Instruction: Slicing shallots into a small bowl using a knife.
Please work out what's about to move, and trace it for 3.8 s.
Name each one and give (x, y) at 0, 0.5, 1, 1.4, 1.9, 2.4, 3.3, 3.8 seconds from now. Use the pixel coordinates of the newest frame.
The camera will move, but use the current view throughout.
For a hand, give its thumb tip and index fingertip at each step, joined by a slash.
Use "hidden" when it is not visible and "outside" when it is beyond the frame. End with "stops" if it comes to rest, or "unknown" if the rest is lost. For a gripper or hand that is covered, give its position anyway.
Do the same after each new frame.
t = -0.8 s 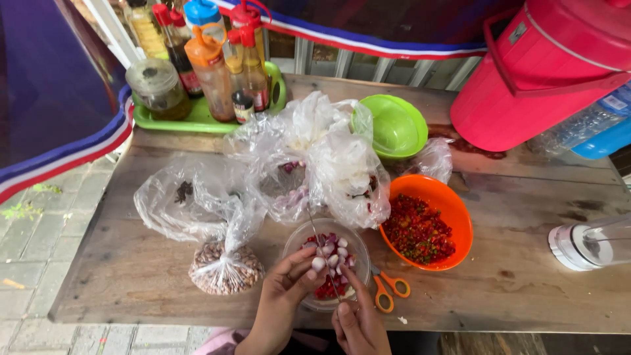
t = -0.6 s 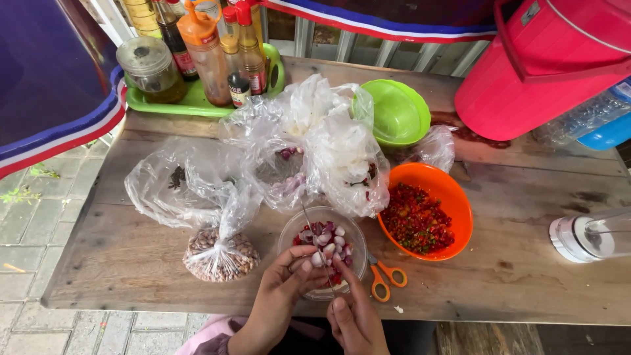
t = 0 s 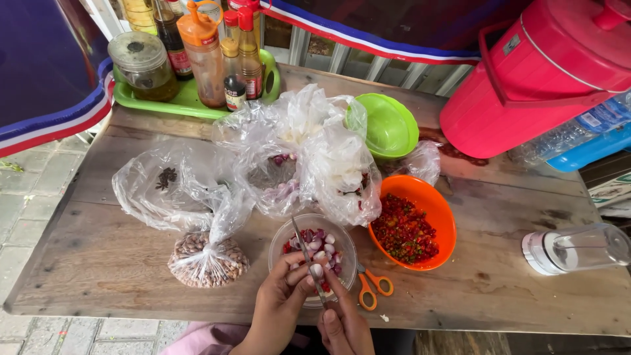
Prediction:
steel kitchen knife: (314, 274) (313, 283) (320, 285) (321, 284) (318, 275) (319, 258) (333, 263) (336, 252)
peeled shallot piece: (317, 270) (317, 278) (318, 287) (324, 282) (317, 281) (307, 276) hidden hidden
left hand: (315, 278)/(313, 257) (313, 288)/(310, 273) (317, 296)/(314, 279) (321, 289)/(322, 275) (313, 286)/(315, 274) (306, 278)/(310, 267) (323, 288)/(330, 279) (319, 266)/(324, 260)
right hand: (326, 309)/(325, 268) (325, 317)/(323, 273) (324, 311)/(320, 282) (323, 308)/(323, 278) (321, 303)/(322, 275) (326, 284)/(314, 268) (350, 289)/(329, 281) (349, 259)/(339, 276)

